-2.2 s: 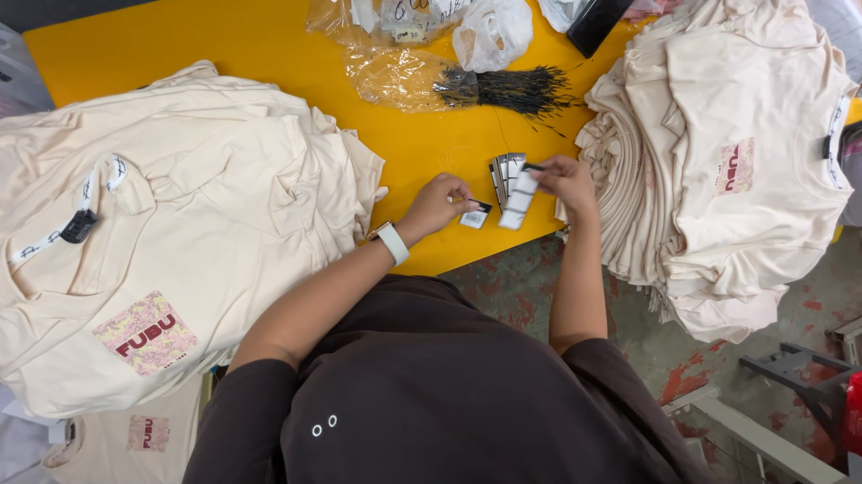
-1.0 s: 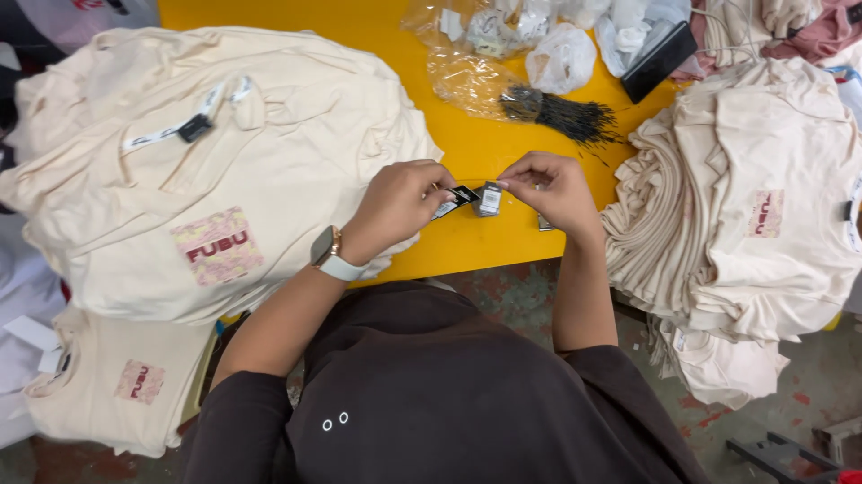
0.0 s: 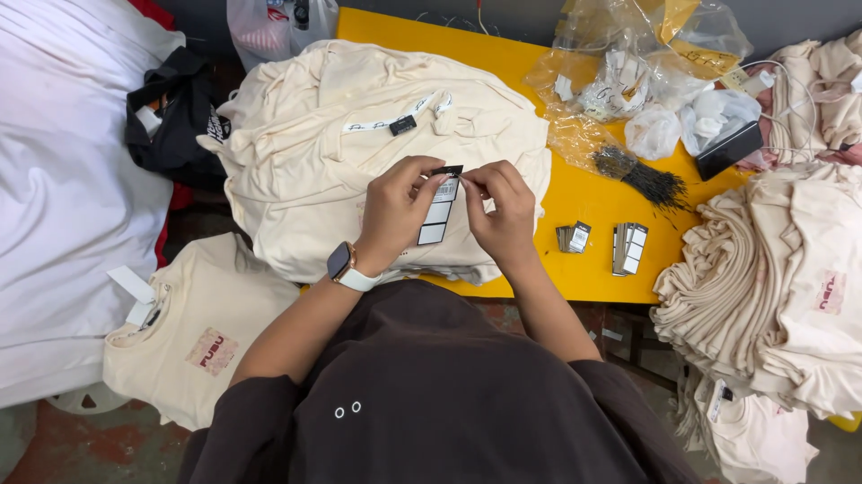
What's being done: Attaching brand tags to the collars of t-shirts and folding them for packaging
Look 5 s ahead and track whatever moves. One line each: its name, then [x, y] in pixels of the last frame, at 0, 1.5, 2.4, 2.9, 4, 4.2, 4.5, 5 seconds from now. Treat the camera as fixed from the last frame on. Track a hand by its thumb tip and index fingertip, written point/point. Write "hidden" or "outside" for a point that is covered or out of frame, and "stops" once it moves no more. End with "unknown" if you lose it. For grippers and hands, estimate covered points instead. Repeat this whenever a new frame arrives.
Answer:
small barcode tag: [443, 188] [435, 180] [435, 180] hidden [395, 151] [395, 153] [394, 155] [401, 164]
long black-and-white tag: [436, 211] [424, 204] [424, 204] hidden [401, 186] [402, 187] [403, 190] [406, 199]
thin black tag string: [462, 176] [428, 121] [415, 119] hidden [390, 127] [391, 126] [392, 128] hidden
left hand: [443, 176]/[443, 164] [406, 133]/[394, 111] [405, 128]/[402, 126] [464, 192]/[465, 195] [374, 133]/[382, 129] [376, 133]/[383, 128] [382, 136]/[387, 134] [386, 151]/[390, 148]
right hand: [464, 177]/[462, 178] [430, 114]/[426, 102] [424, 139]/[417, 106] [396, 141]/[397, 116] [393, 120]/[389, 117] [394, 120]/[389, 118] [391, 122]/[390, 122] [402, 140]/[404, 131]

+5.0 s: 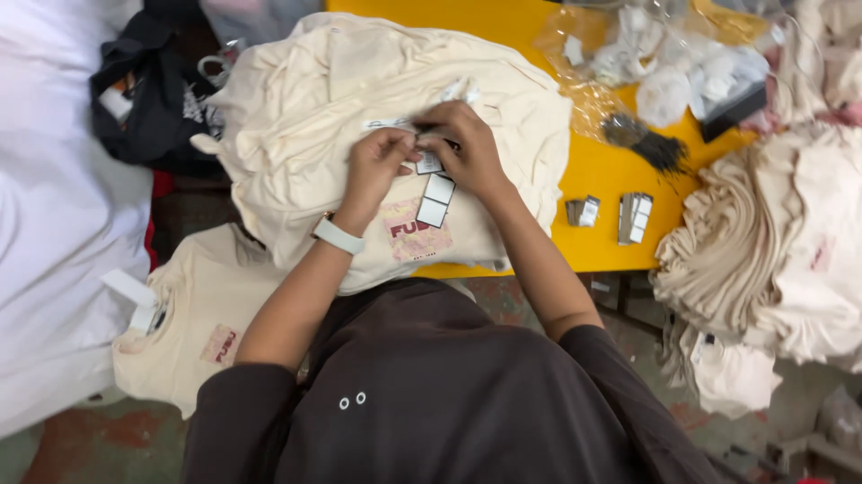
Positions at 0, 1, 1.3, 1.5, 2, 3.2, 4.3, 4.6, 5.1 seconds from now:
cream FUBU t-shirt: [404, 168] [427, 234] [451, 328] [395, 421] [282, 386] outside [170, 369] [210, 338] [214, 340]
small barcode tag: [430, 160] [437, 183] hidden hidden hidden hidden hidden hidden hidden
long black-and-white tag: [435, 196] [438, 185] [433, 218] hidden hidden hidden [108, 292] [123, 293] [123, 293]
left hand: [407, 141]/[411, 136] [289, 278]/[282, 278] [241, 409]/[185, 411] outside unknown
right hand: [431, 134]/[434, 125] [588, 181]/[602, 167] [675, 164]/[687, 136] [592, 187]/[613, 122] [493, 253]/[495, 230] [436, 270]/[440, 275] [295, 277]/[286, 281] [332, 483]/[332, 449] outside

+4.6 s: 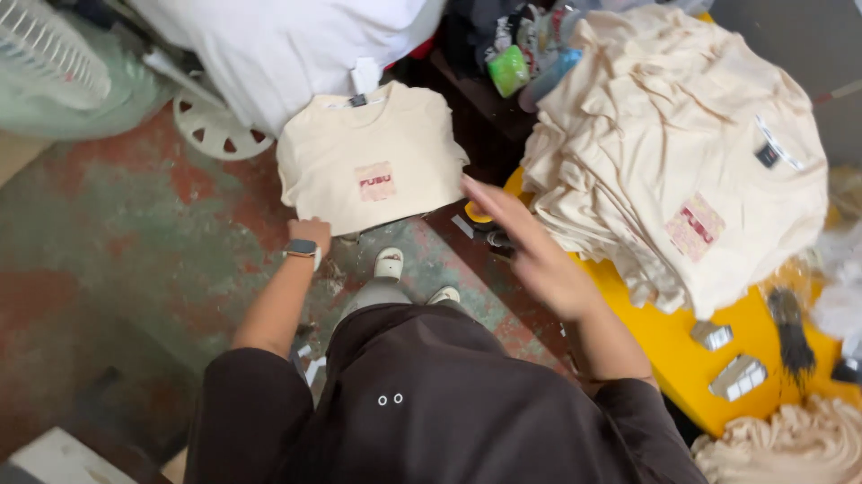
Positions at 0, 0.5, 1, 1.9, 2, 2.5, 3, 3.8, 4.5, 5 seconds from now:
small barcode tag: [718, 336] [718, 336] [718, 336] [744, 347] [744, 349] [745, 355] [778, 351] [810, 321] [852, 275] hidden
long black-and-white tag: [743, 382] [743, 382] [743, 382] [743, 382] [750, 382] [745, 379] [775, 357] [804, 324] [839, 285] [794, 218]
thin black tag string: hidden hidden hidden hidden hidden hidden hidden outside outside [828, 221]
left hand: [326, 237]/[329, 234] [512, 297]/[522, 289] [664, 367]/[660, 359] [745, 342]/[747, 340] [746, 344]/[749, 342] [753, 350]/[752, 348] [784, 345]/[783, 341] [814, 311]/[836, 306] [854, 262]/outside [809, 213]/[833, 216]
right hand: [490, 303]/[471, 291] outside/[754, 453] [723, 333]/[737, 330] [752, 371]/[768, 371] [755, 371]/[769, 372] [755, 368]/[762, 373] [796, 356]/[795, 356] outside outside [822, 222]/[824, 224]

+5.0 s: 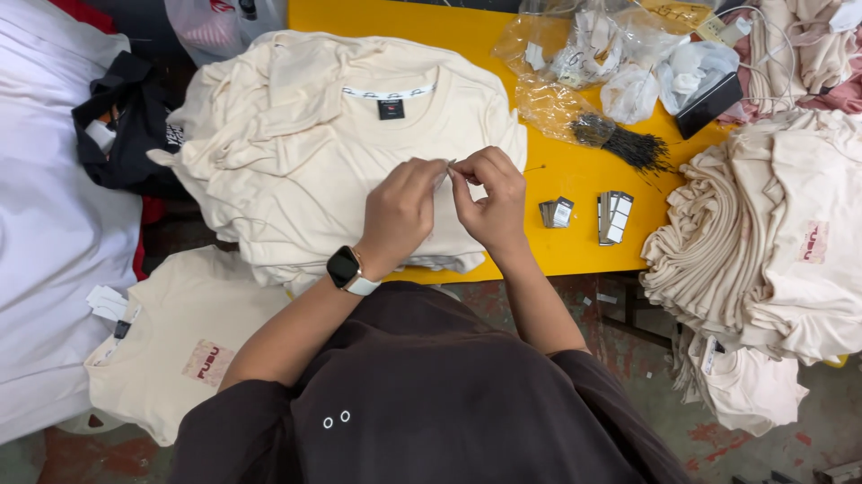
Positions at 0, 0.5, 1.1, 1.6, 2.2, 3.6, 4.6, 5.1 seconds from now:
long black-and-white tag: [441, 173] [352, 162] [407, 194] [407, 194] [407, 194] [403, 179] [407, 189] [411, 167]
thin black tag string: [453, 164] [414, 171] [423, 96] [410, 114] [415, 120] [373, 102] [376, 135] [393, 106]
left hand: [431, 175]/[447, 163] [409, 191]/[409, 190] [386, 144]/[384, 124] [391, 106]/[389, 111] [394, 110]/[394, 111] [371, 112]/[370, 108] [370, 136]/[378, 137] [347, 48]/[318, 24]
right hand: [453, 167]/[452, 171] [418, 173]/[410, 166] [428, 94]/[425, 85] [410, 107]/[416, 92] [416, 118]/[408, 78] [371, 88]/[363, 74] [369, 114]/[363, 125] [456, 60]/[456, 58]

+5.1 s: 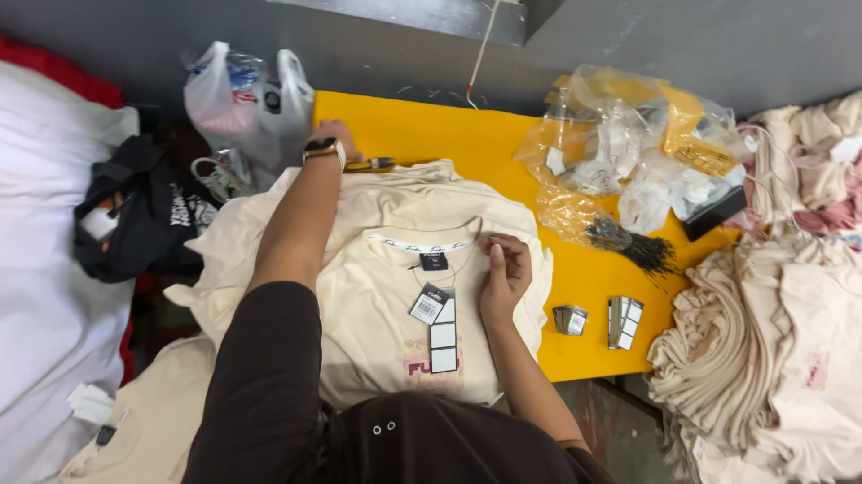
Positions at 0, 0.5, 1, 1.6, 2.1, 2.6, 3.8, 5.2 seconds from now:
cream FUBU t-shirt: [404, 309] [404, 309] [404, 309] [404, 309] [404, 309] [414, 306] outside outside
long black-and-white tag: [443, 335] [443, 335] [443, 335] [443, 335] [443, 335] [443, 335] hidden outside
thread snips: [370, 164] [369, 161] [411, 173] [452, 240] [365, 142] hidden hidden hidden
left hand: [368, 160]/[339, 132] [353, 158]/[355, 145] [409, 180]/[406, 176] [451, 239]/[442, 230] [359, 146]/[352, 132] unknown
right hand: [499, 247]/[497, 242] [458, 240]/[456, 236] [474, 231]/[469, 237] [492, 219]/[486, 226] [561, 338]/[561, 334] [577, 359]/[582, 362] [563, 457]/[592, 450] [291, 426]/[275, 428]

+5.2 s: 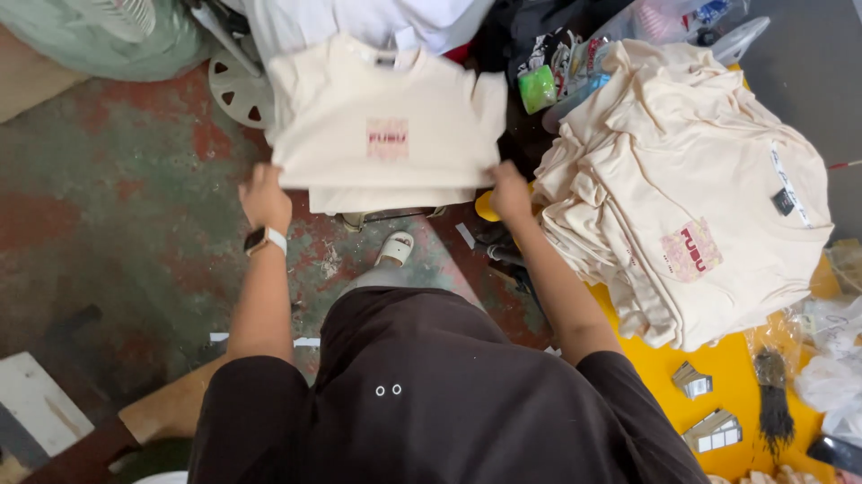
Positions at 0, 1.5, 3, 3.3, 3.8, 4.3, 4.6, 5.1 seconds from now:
cream FUBU t-shirt: [388, 121] [376, 139] stops
small barcode tag: [698, 386] [677, 378] [676, 382] [715, 384] [753, 336] [758, 300] [747, 271] hidden
long black-and-white tag: [719, 437] [719, 437] [693, 419] [745, 404] [799, 362] [808, 327] [795, 288] hidden
thin black tag string: hidden hidden hidden hidden outside [856, 351] [821, 289] [765, 223]
left hand: [277, 183]/[284, 172] [706, 398]/[716, 386] [714, 393]/[706, 385] [759, 397]/[755, 390] [809, 351]/[826, 340] [819, 310]/[836, 305] [806, 276]/[824, 271] [754, 216]/[773, 219]
right hand: [501, 187]/[493, 177] [707, 393]/[714, 391] [716, 419]/[712, 423] [784, 403]/[777, 402] outside outside [817, 290]/[818, 290] [759, 230]/[762, 230]

